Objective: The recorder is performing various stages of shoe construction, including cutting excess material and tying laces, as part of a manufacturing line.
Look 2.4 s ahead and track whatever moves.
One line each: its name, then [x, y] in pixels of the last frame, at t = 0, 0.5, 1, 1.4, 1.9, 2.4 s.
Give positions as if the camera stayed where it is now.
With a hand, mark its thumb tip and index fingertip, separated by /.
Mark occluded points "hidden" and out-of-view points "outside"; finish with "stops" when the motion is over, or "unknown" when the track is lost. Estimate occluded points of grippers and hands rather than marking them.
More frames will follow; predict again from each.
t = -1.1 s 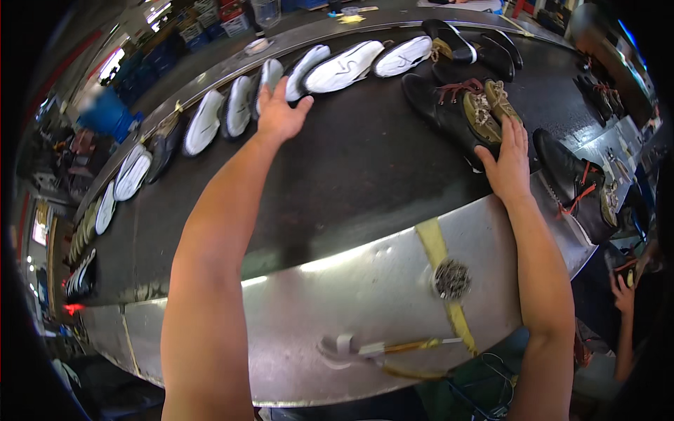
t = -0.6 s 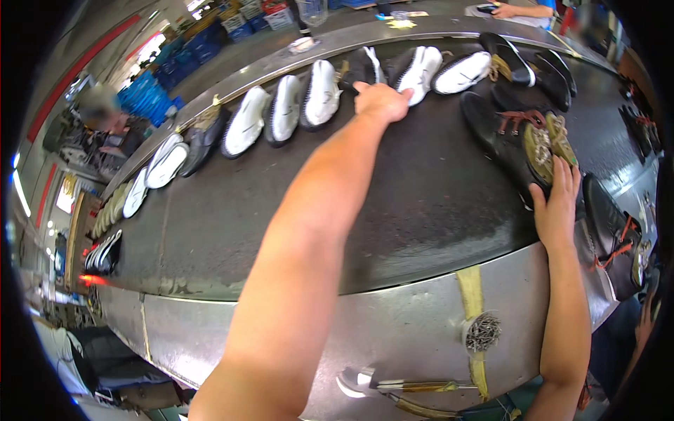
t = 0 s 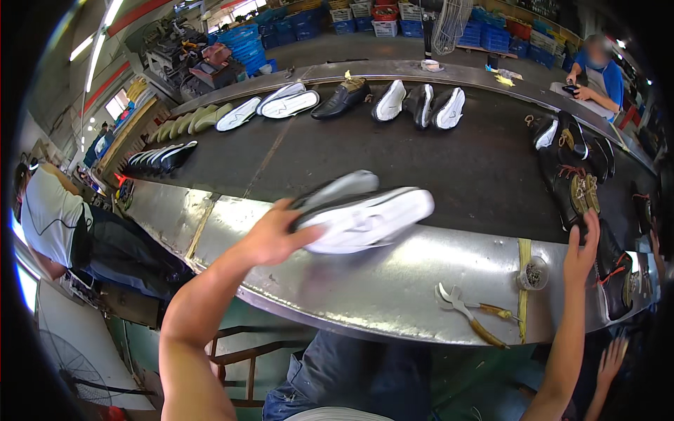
black shoe with white insole bottom: [363, 222] [272, 256] [303, 367] [351, 415] stops
black shoe with white insole bottom: [337, 193] [240, 218] stops
metal lasting pliers with yellowish handles: [470, 310] [468, 315] [417, 397] [384, 398] [373, 413] [371, 404]
left hand: [320, 233]/[313, 220] [303, 236]/[284, 201] [309, 312]/[316, 283] [354, 405]/[369, 376] [352, 385]/[359, 364] [352, 386]/[358, 367]
right hand: [577, 229]/[588, 213] [473, 342]/[493, 312] outside/[403, 401] [358, 413]/[378, 395] outside [375, 418]/[381, 413]

